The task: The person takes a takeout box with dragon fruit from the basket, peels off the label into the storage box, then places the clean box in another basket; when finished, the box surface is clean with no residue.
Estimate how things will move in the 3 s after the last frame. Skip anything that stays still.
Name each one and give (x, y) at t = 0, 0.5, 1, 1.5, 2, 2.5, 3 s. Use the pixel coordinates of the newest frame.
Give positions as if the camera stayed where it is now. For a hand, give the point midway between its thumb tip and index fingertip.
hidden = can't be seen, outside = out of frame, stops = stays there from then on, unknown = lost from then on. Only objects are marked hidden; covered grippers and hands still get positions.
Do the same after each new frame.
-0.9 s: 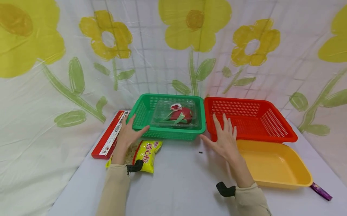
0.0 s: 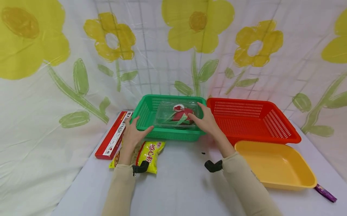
clear plastic takeout box with dragon fruit: (178, 115) (177, 115) (172, 115) (169, 115) (170, 117) (169, 114) (170, 106)
round red and white label sticker: (178, 108) (178, 108) (173, 107) (170, 107) (170, 108) (169, 106) (172, 95)
right hand: (191, 108) (187, 103) (189, 105) (187, 107) (183, 113) (181, 108) (185, 99)

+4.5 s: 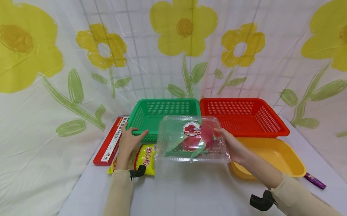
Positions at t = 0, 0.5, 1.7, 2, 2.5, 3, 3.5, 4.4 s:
clear plastic takeout box with dragon fruit: (192, 139) (197, 155) (197, 159) stops
round red and white label sticker: (191, 128) (194, 145) (196, 150) stops
left hand: (140, 131) (140, 130) (140, 130) (137, 127) (161, 126) (179, 149) (185, 157) (184, 157)
right hand: (212, 129) (214, 145) (214, 150) (213, 149) (218, 146) (216, 145) (207, 143) (195, 145)

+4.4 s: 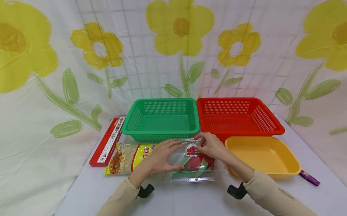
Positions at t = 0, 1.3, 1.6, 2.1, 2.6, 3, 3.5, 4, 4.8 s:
round red and white label sticker: (192, 150) (240, 149) (243, 153) (243, 156) stops
left hand: (182, 157) (181, 157) (181, 157) (181, 157) (179, 157) (176, 154) (173, 153) (171, 151) (170, 149)
right hand: (193, 145) (243, 146) (245, 149) (247, 147) (248, 134) (246, 137) stops

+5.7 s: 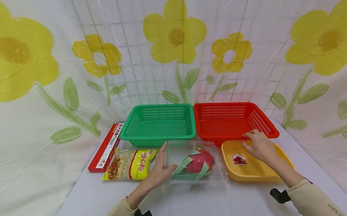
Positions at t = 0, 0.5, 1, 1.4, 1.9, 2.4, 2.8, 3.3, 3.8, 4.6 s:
clear plastic takeout box with dragon fruit: (196, 163) (197, 163) (193, 162) (187, 160) (187, 153) (191, 128) (212, 117) (224, 117) (232, 123) (234, 125)
left hand: (169, 153) (173, 156) (170, 156) (165, 152) (160, 144) (163, 122) (184, 107) (207, 106) (218, 113) (217, 118)

